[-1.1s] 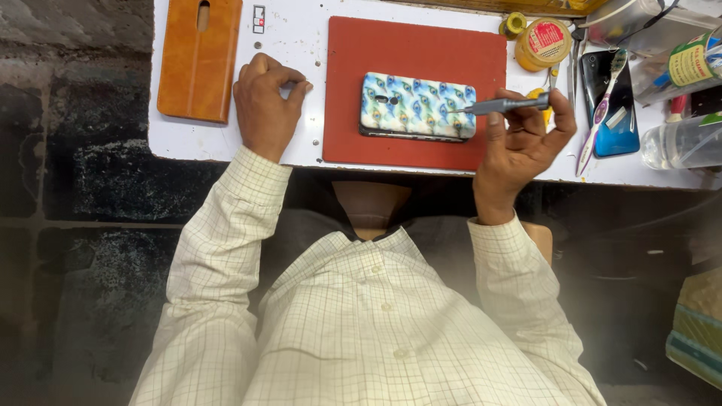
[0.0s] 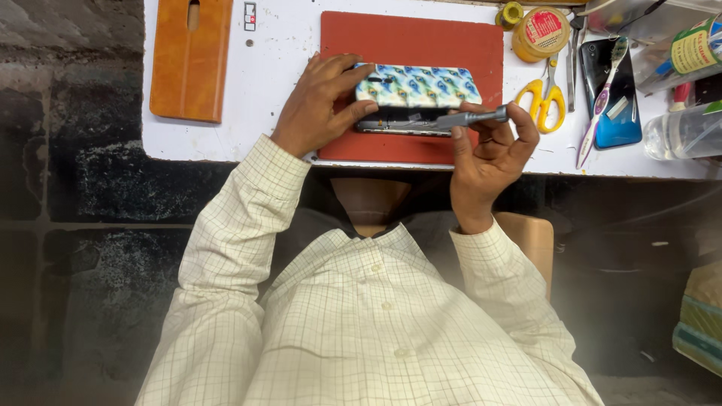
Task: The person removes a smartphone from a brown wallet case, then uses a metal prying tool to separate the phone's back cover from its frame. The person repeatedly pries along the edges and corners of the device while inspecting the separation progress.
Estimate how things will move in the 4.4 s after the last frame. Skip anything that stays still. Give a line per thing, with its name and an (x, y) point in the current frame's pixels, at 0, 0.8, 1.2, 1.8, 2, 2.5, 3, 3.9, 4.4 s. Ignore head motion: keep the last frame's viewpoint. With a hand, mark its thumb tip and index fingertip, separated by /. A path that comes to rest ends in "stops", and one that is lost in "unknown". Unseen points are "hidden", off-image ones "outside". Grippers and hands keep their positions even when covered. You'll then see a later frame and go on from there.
grey metal precision screwdriver: (467, 117) (398, 112) (391, 108) (377, 106) (370, 103) (366, 99) (361, 109) (365, 101) (364, 103)
blue and white patterned phone back cover: (417, 87) (421, 77) (422, 78) (419, 83) (412, 86) (406, 96) stops
left hand: (376, 110)/(369, 69) (377, 93)/(373, 65) (377, 96)/(373, 69) (375, 103)/(373, 68) (367, 108)/(372, 68) (302, 117)/(310, 109) (319, 119)/(324, 111) (357, 147)/(340, 119) (357, 149)/(340, 120)
right hand: (455, 128)/(511, 106) (389, 125)/(423, 99) (384, 122)/(410, 93) (375, 116)/(392, 87) (364, 117)/(380, 86) (368, 115)/(373, 80) (364, 123)/(369, 92) (353, 119)/(369, 82) (360, 122)/(372, 88)

